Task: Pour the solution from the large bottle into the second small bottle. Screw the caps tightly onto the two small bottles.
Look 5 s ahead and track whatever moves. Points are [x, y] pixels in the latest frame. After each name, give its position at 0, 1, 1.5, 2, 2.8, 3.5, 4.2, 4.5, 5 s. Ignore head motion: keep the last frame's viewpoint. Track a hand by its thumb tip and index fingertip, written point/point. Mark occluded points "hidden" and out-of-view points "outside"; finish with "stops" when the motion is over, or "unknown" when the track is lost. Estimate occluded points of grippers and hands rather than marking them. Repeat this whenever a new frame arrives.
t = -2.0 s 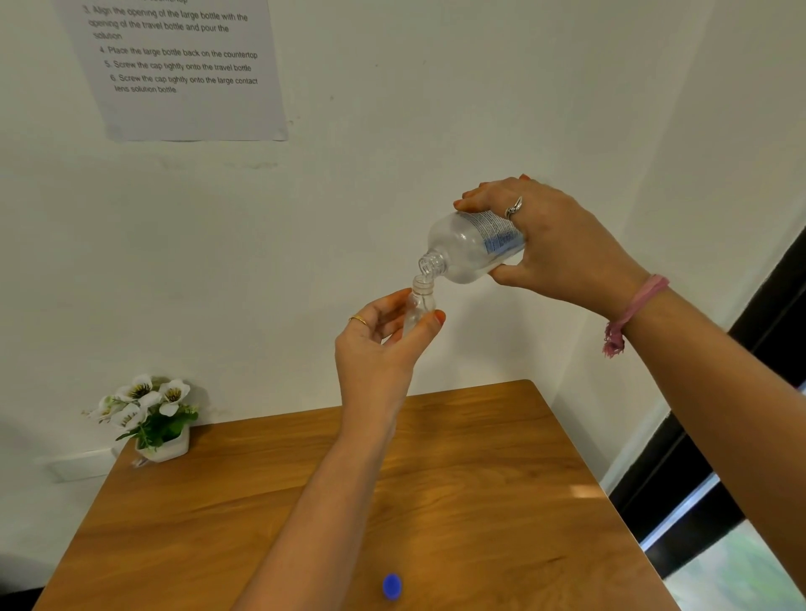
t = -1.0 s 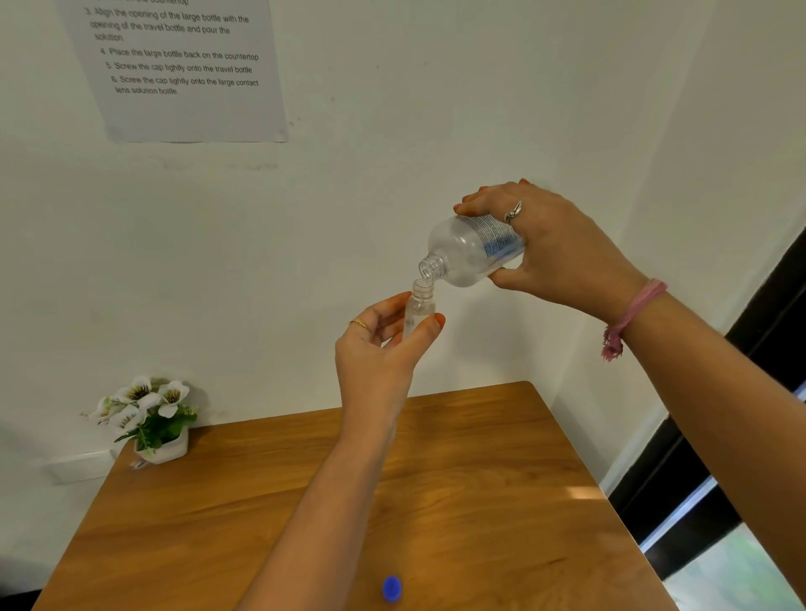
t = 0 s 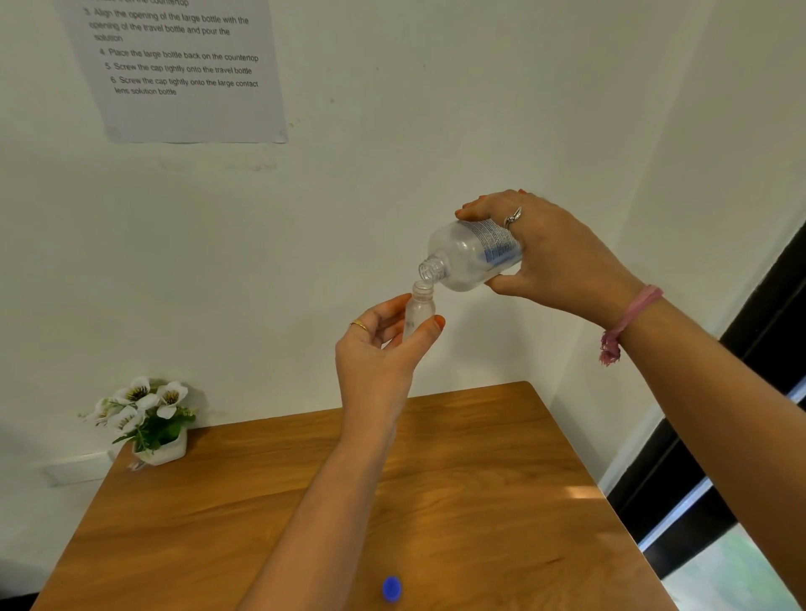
large clear solution bottle: [472, 253] [474, 257] [473, 279] [475, 331] [479, 481] [477, 552] [440, 543] [394, 535] [337, 565]
small clear travel bottle: [419, 317] [422, 320] [422, 320] [423, 357] [428, 559] outside outside stops
left hand: [441, 314]/[414, 290] [444, 318]/[416, 294] [443, 318]/[415, 295] [444, 359]/[415, 337] [446, 568]/[427, 544] outside outside outside outside
right hand: [478, 281]/[461, 215] [478, 281]/[463, 217] [464, 317]/[462, 250] [464, 363]/[481, 296] [462, 512]/[482, 448] [457, 585]/[479, 523] [424, 581]/[446, 517] [380, 573]/[399, 510] [322, 608]/[339, 546]

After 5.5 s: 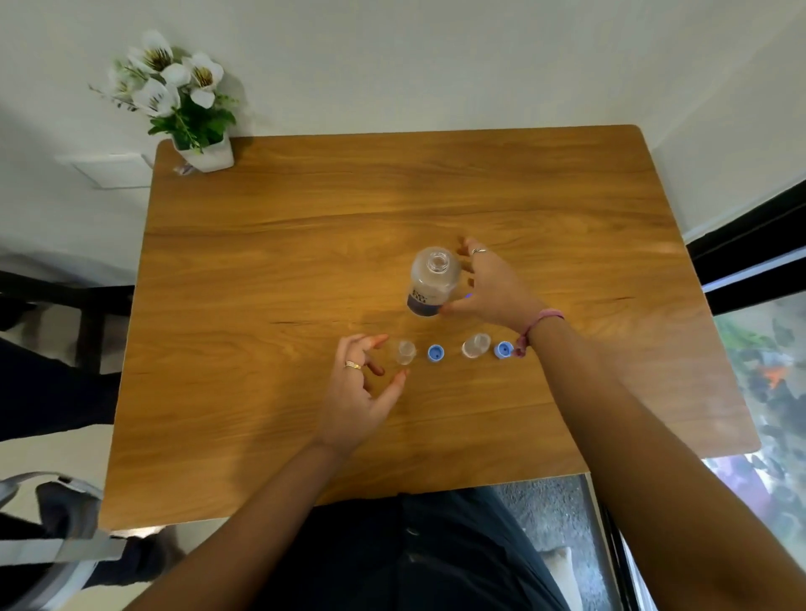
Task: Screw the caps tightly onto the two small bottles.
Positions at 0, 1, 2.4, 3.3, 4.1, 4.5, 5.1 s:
small clear travel bottle: [404, 353] [403, 349] [609, 8] outside outside outside outside
light blue small cap: [436, 353] [431, 348] outside outside outside outside outside
left hand: [406, 373]/[390, 334] [409, 361]/[404, 333] [627, 48]/outside outside outside outside outside
right hand: [436, 314]/[459, 245] [444, 352]/[433, 335] outside unknown

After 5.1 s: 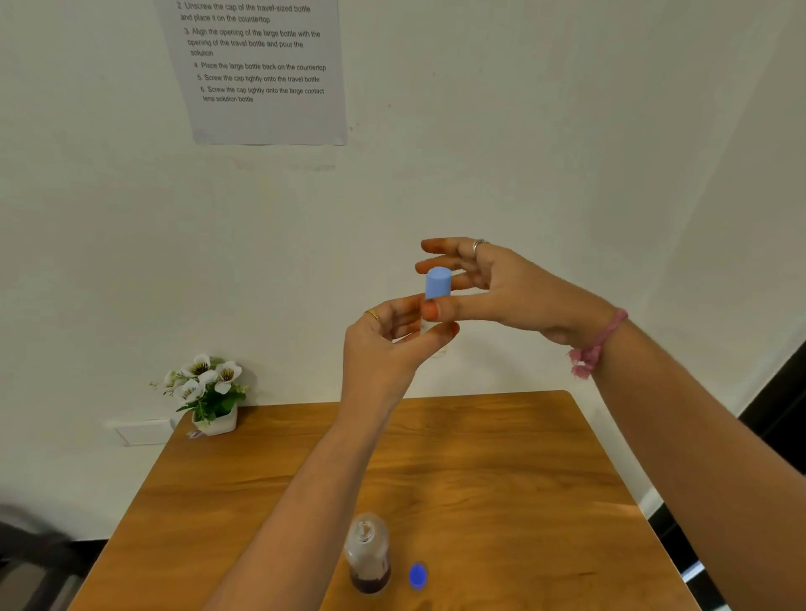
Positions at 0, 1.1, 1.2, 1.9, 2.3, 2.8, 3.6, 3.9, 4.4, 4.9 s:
small clear travel bottle: outside outside outside outside outside outside outside outside outside [435, 583]
small clear travel bottle: [437, 320] [428, 321] [428, 322] [387, 389] [345, 558] outside outside stops
light blue small cap: [438, 282] [430, 289] [430, 290] [384, 366] [341, 535] outside outside stops
light blue small cap: outside outside outside outside outside outside outside outside outside [480, 564]
left hand: [450, 322]/[431, 297] [445, 325]/[420, 304] [443, 325]/[417, 305] [407, 397]/[372, 365] [366, 568]/[340, 533] outside outside outside outside [450, 595]/[431, 570]
right hand: [425, 305]/[418, 248] [423, 297]/[417, 270] [422, 297]/[418, 270] [459, 393]/[455, 366] [443, 501]/[438, 476] outside/[440, 589] outside outside outside [475, 585]/[472, 553]

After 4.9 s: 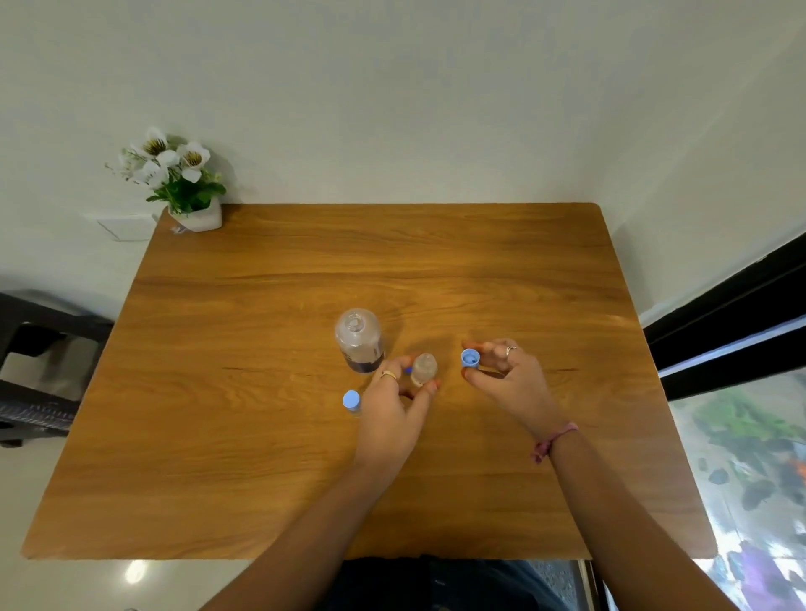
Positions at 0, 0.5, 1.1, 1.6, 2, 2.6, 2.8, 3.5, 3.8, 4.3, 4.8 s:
small clear travel bottle: [423, 370] [456, 216] [472, 21] outside [477, 3] [470, 19] [466, 24] [450, 46] [441, 71] [427, 91] [384, 177]
light blue small cap: [470, 358] [497, 189] outside outside outside outside outside outside outside [435, 11] [396, 130]
left hand: [437, 380]/[421, 360] [477, 236]/[454, 204] [503, 38]/[463, 4] [512, 5]/outside [514, 9]/outside [506, 29]/[471, 13] [500, 32]/[467, 16] [481, 51]/[451, 33] [470, 72]/[434, 55] [450, 103]/[422, 80] [411, 208]/[374, 134]
right hand: [463, 374]/[463, 349] [497, 217]/[502, 178] outside outside outside outside outside outside outside [417, 48]/outside [376, 146]/[375, 110]

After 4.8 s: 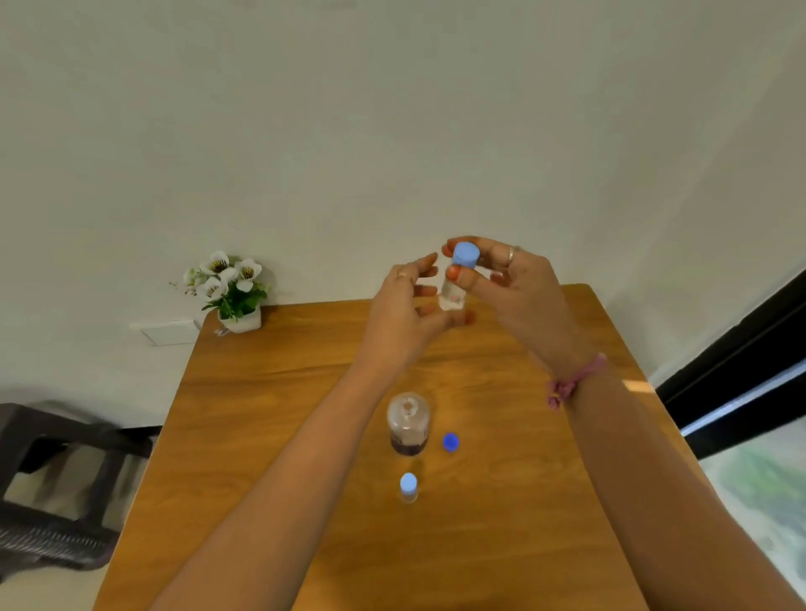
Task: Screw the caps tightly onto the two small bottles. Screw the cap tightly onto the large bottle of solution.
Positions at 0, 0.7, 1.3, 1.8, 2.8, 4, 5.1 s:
large clear solution bottle: [408, 425] [408, 425] [408, 425] [406, 415] [467, 219] [484, 260] [451, 280]
small clear travel bottle: [455, 289] [436, 483] [439, 490] stops
light blue small cap: [465, 257] [440, 471] [441, 479] stops
dark blue bottle cap: [451, 442] [451, 442] [451, 442] [448, 441] [500, 127] [502, 178] [466, 211]
left hand: [471, 308]/[433, 254] [388, 455]/[371, 400] [408, 450]/[383, 392] [420, 444]/[402, 400] [493, 227]/[455, 169] [516, 265]/[468, 218] [478, 291]/[435, 242]
right hand: [452, 269]/[447, 244] [438, 485]/[432, 459] [467, 484]/[458, 450] [441, 450]/[444, 428] [508, 135]/[484, 98] [507, 184]/[478, 160] [466, 235]/[441, 180]

